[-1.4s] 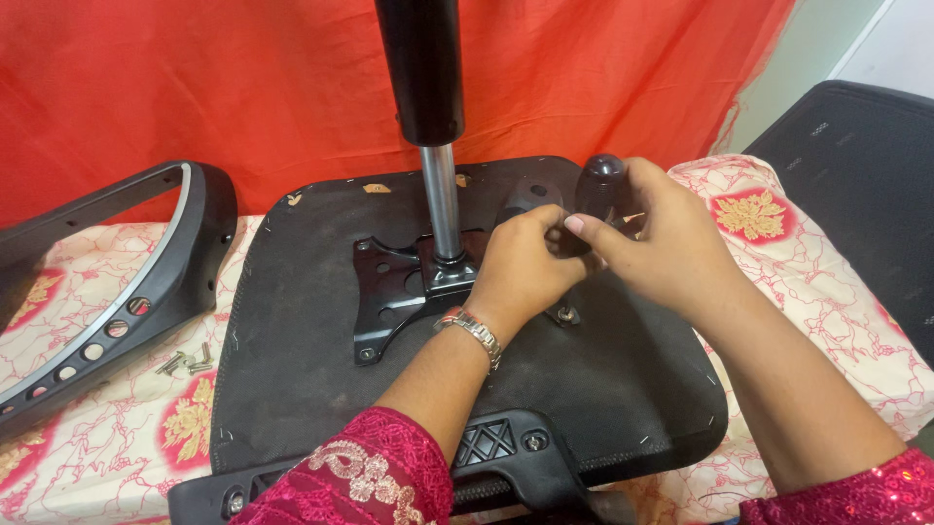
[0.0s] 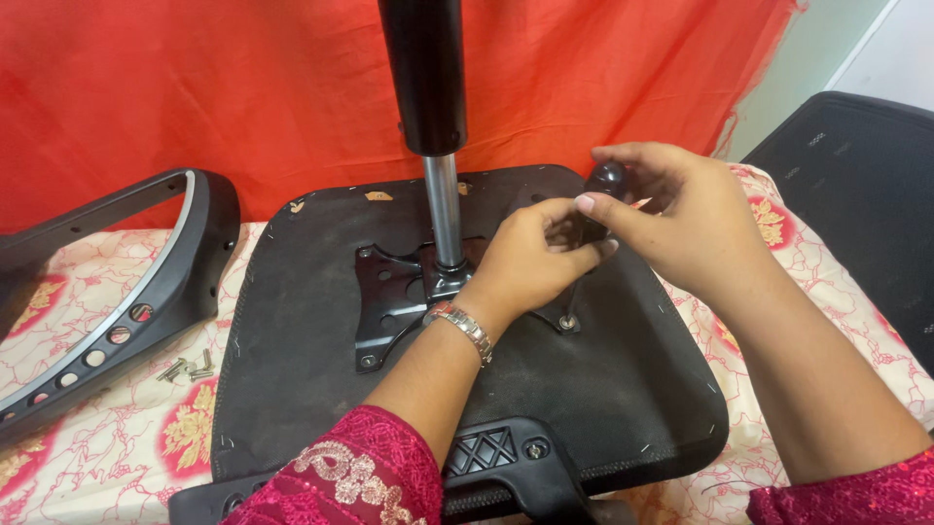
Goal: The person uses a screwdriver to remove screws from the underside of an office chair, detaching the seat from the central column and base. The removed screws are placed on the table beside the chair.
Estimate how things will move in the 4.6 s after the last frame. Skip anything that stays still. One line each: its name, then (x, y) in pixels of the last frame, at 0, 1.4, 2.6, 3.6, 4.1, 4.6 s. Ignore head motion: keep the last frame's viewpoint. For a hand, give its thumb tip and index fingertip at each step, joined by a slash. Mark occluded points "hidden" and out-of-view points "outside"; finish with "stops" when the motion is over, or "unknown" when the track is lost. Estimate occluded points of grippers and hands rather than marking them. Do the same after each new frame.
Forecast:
black-handled screwdriver: (594, 222) (592, 222) (623, 234) (599, 231) (587, 239) (601, 229)
left hand: (610, 254)/(600, 231) (610, 254)/(591, 243) (536, 351)/(547, 314) stops
right hand: (586, 205)/(596, 160) (579, 207)/(583, 172) (587, 249)/(634, 221) (583, 257)/(597, 217) (576, 265)/(573, 216) (584, 249)/(593, 208)

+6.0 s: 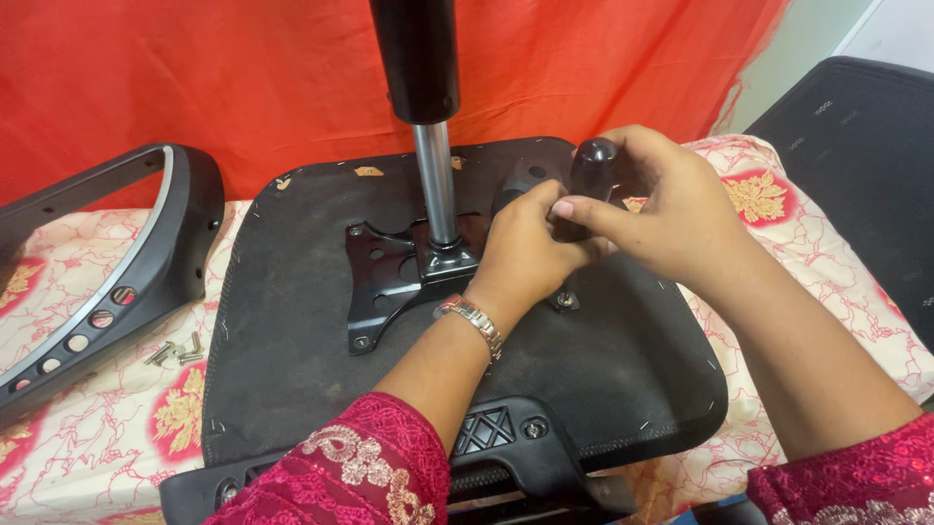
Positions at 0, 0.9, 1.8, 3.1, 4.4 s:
left hand: (601, 250)/(572, 226) (607, 255)/(573, 235) (613, 241)/(573, 220) (610, 232)/(590, 217) (462, 183)/(435, 175)
right hand: (574, 214)/(594, 172) (589, 210)/(596, 166) (590, 194)/(590, 146) (577, 196)/(570, 134) (599, 176)/(606, 139)

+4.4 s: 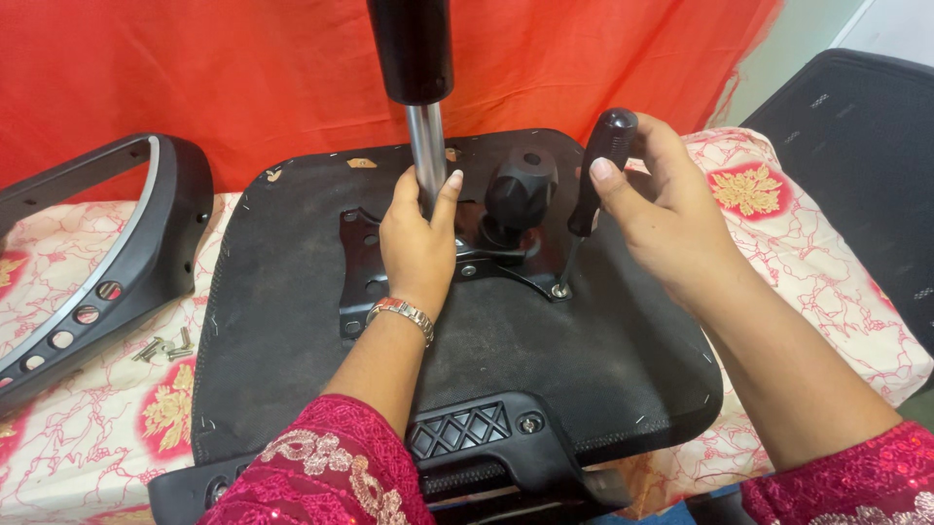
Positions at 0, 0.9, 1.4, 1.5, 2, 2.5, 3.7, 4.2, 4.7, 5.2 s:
black-handled screwdriver: (593, 190) (584, 192) (586, 191) (594, 191) (582, 192) (568, 192) (581, 184) (572, 192) (582, 188) (577, 185)
left hand: (459, 175)/(430, 166) (460, 177)/(432, 170) (463, 178)/(435, 174) (462, 178)/(436, 176) (462, 182)/(437, 181) (557, 234)/(548, 205) (595, 232)/(568, 211) (599, 219)/(585, 206) (586, 233)/(567, 210) (595, 225)/(586, 208)
right hand: (598, 167)/(605, 129) (570, 200)/(584, 143) (574, 201)/(569, 153) (568, 201)/(583, 159) (569, 217)/(594, 159) (557, 192)/(566, 144) (564, 192)/(580, 139) (564, 179)/(572, 120) (558, 203)/(573, 140) (562, 190)/(576, 114)

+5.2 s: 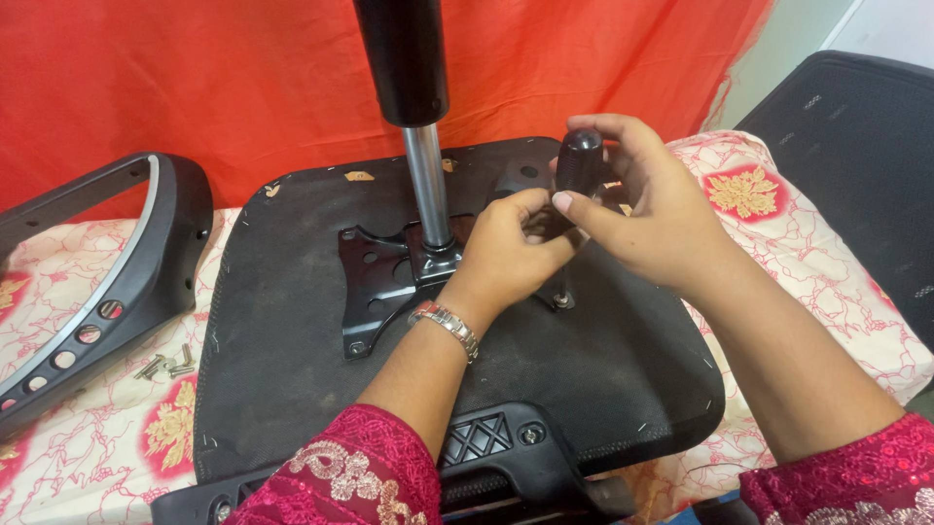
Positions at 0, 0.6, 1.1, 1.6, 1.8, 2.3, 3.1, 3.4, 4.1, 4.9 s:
black-handled screwdriver: (572, 197) (573, 194) (579, 196) (575, 195) (588, 201) (563, 193) (569, 194) (551, 199) (447, 225) (438, 290)
left hand: (591, 236)/(582, 219) (583, 237)/(573, 218) (579, 234)/(568, 217) (586, 240)/(581, 221) (581, 245)/(563, 221) (580, 229)/(575, 214) (576, 231)/(563, 208) (571, 237)/(556, 220) (486, 235)/(479, 228) (449, 269)/(460, 271)
right hand: (557, 202)/(569, 128) (556, 198)/(576, 137) (548, 219)/(573, 154) (551, 205)/(583, 132) (545, 217)/(572, 155) (547, 196)/(571, 134) (537, 204)/(561, 153) (555, 218)/(566, 155) (568, 298)/(562, 270) (561, 302)/(569, 284)

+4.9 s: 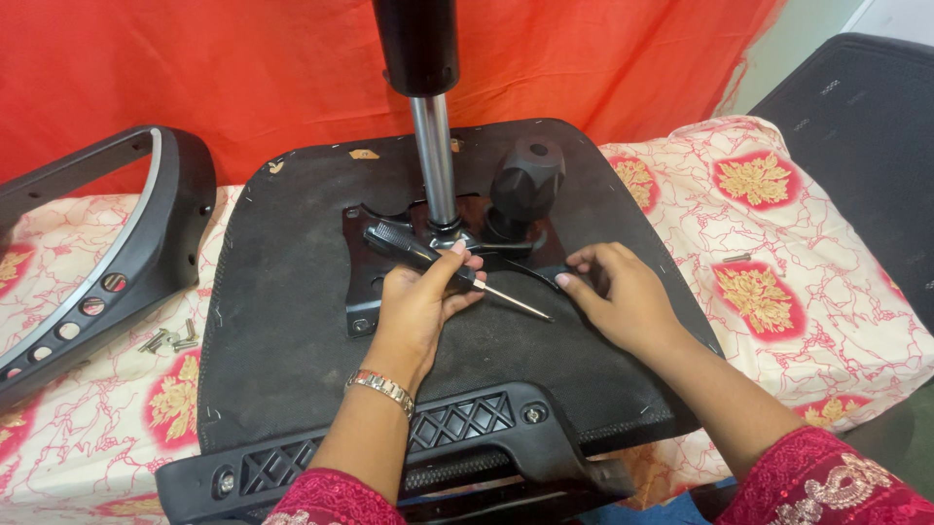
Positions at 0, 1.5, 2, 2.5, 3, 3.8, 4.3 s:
black-handled screwdriver: (445, 268) (446, 270) (446, 270) (445, 271) (445, 271) (442, 277) (472, 291)
silver screw with washer: (568, 274) (569, 281) (569, 276) (569, 281) (571, 280) (596, 264) (530, 278)
left hand: (456, 247)/(467, 251) (461, 252)/(470, 259) (460, 253)/(469, 259) (460, 253)/(469, 261) (460, 253)/(469, 260) (450, 245)/(458, 248) (476, 280)/(484, 282)
right hand: (568, 283)/(577, 266) (577, 281)/(559, 270) (573, 279)/(569, 256) (573, 282)/(558, 275) (572, 290)/(566, 269) (588, 273)/(591, 258) (538, 282)/(533, 268)

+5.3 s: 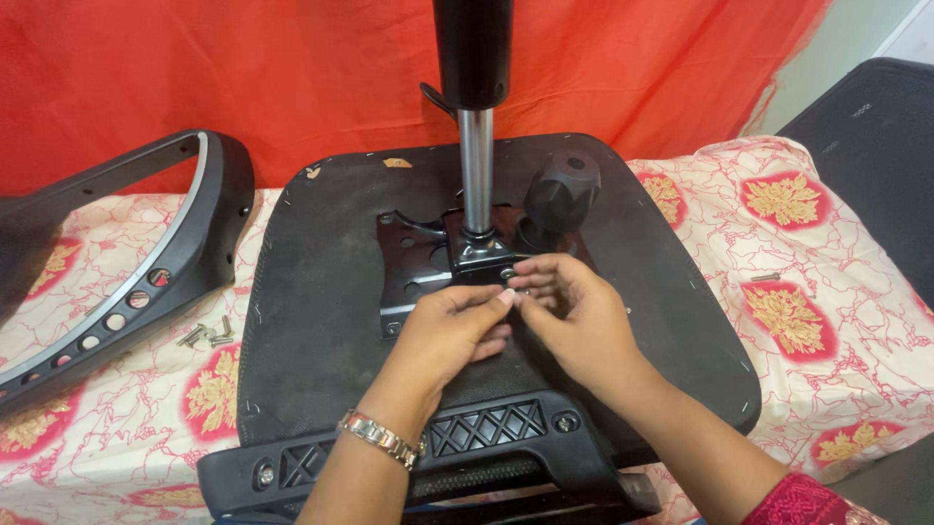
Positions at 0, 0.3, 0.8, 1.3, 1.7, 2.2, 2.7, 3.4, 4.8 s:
silver screw with washer: (517, 295) (483, 293) (365, 292) (311, 321) (220, 307) (225, 336) (210, 330) (200, 332) (200, 332)
left hand: (504, 295)/(511, 297) (466, 289)/(481, 288) (317, 271)/(338, 273) (291, 307)/(316, 299) (214, 311)/(216, 299) (202, 335)/(208, 335) (211, 313)/(206, 318) (325, 331)/(326, 306) (445, 323)/(437, 303)
right hand: (517, 295)/(516, 269) (479, 304)/(479, 264) (371, 304)/(386, 264) (286, 328)/(286, 299) (334, 312)/(344, 303) (340, 309)/(349, 300) (442, 350)/(424, 313) (478, 269)/(520, 233) (430, 146)/(450, 157)

